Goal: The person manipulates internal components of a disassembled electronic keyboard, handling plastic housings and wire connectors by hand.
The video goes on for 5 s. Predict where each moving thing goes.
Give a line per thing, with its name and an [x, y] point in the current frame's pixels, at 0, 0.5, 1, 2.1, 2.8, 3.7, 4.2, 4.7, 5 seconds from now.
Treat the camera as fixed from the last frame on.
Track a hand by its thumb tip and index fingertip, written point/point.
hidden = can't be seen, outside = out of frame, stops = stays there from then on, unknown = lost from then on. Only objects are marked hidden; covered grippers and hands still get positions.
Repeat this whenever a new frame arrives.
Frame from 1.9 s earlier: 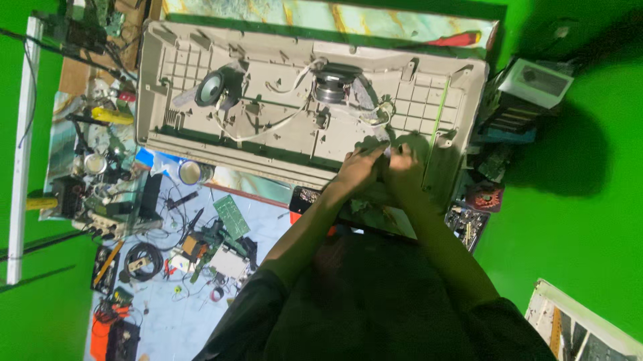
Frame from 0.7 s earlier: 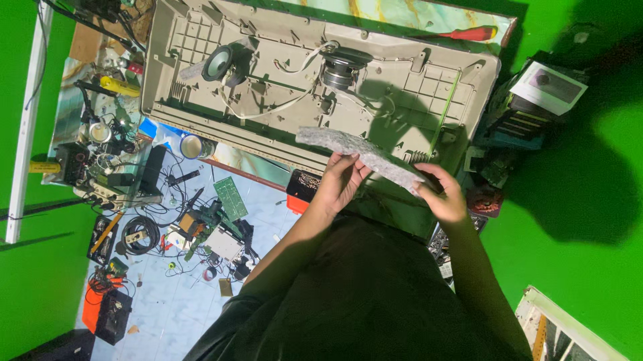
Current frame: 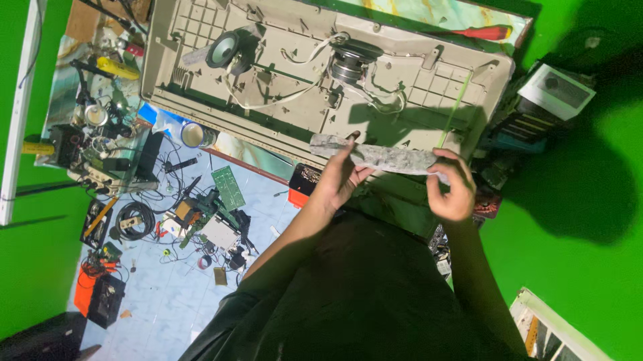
long narrow grey felt strip: [382, 158] [331, 165] [217, 210] [134, 165] [129, 98] [155, 71] [144, 57] [125, 63] [121, 76]
wider grey felt strip: [199, 55] [199, 55] [199, 55] [199, 55] [199, 55] [190, 45] [142, 40] [136, 58] [139, 69]
left hand: [354, 142]/[362, 136] [294, 159]/[301, 143] [200, 216]/[206, 212] [119, 169]/[128, 170] [117, 94]/[126, 89] [149, 53]/[164, 53] [130, 47]/[153, 47] [122, 51]/[142, 47] [127, 68]/[143, 60]
right hand: [433, 173]/[434, 167] [398, 164]/[403, 150] [265, 209]/[266, 196] [198, 162]/[199, 155] [176, 102]/[183, 93] [181, 52]/[194, 51] [133, 79]/[151, 61] [130, 105]/[144, 81] [125, 116]/[150, 97]

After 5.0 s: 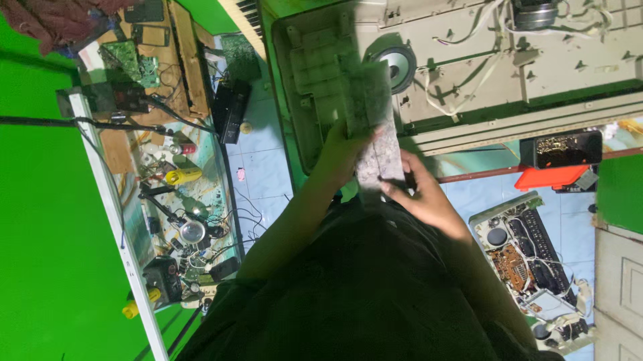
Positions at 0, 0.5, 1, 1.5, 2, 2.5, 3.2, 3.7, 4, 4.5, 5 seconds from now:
long narrow grey felt strip: [362, 145] [384, 140] [515, 183] outside outside outside [495, 359] [470, 318] [468, 304] [481, 301] [478, 301]
wider grey felt strip: [383, 125] [419, 142] [573, 198] outside outside outside outside [462, 326] [463, 314] [470, 315] [466, 308]
left hand: [376, 131]/[377, 115] [413, 138]/[405, 120] [591, 195]/[591, 183] outside outside outside outside [486, 330]/[492, 332] [483, 313]/[483, 315] [475, 307]/[485, 311] [505, 342]/[505, 338]
right hand: [386, 186]/[393, 152] [441, 185]/[441, 172] [593, 246]/[567, 236] outside outside outside outside [469, 328]/[465, 332] [470, 317]/[466, 319] [468, 313]/[466, 318] [475, 336]/[475, 341]

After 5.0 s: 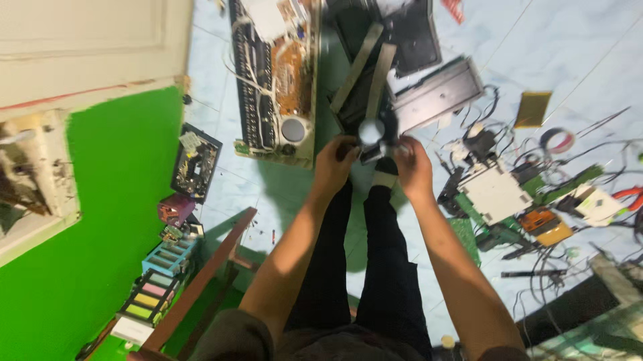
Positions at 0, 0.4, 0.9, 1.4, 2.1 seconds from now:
left hand: [356, 150]/[353, 142] [346, 303]/[347, 287] outside outside outside
right hand: [394, 152]/[400, 138] [433, 275]/[423, 270] outside outside outside

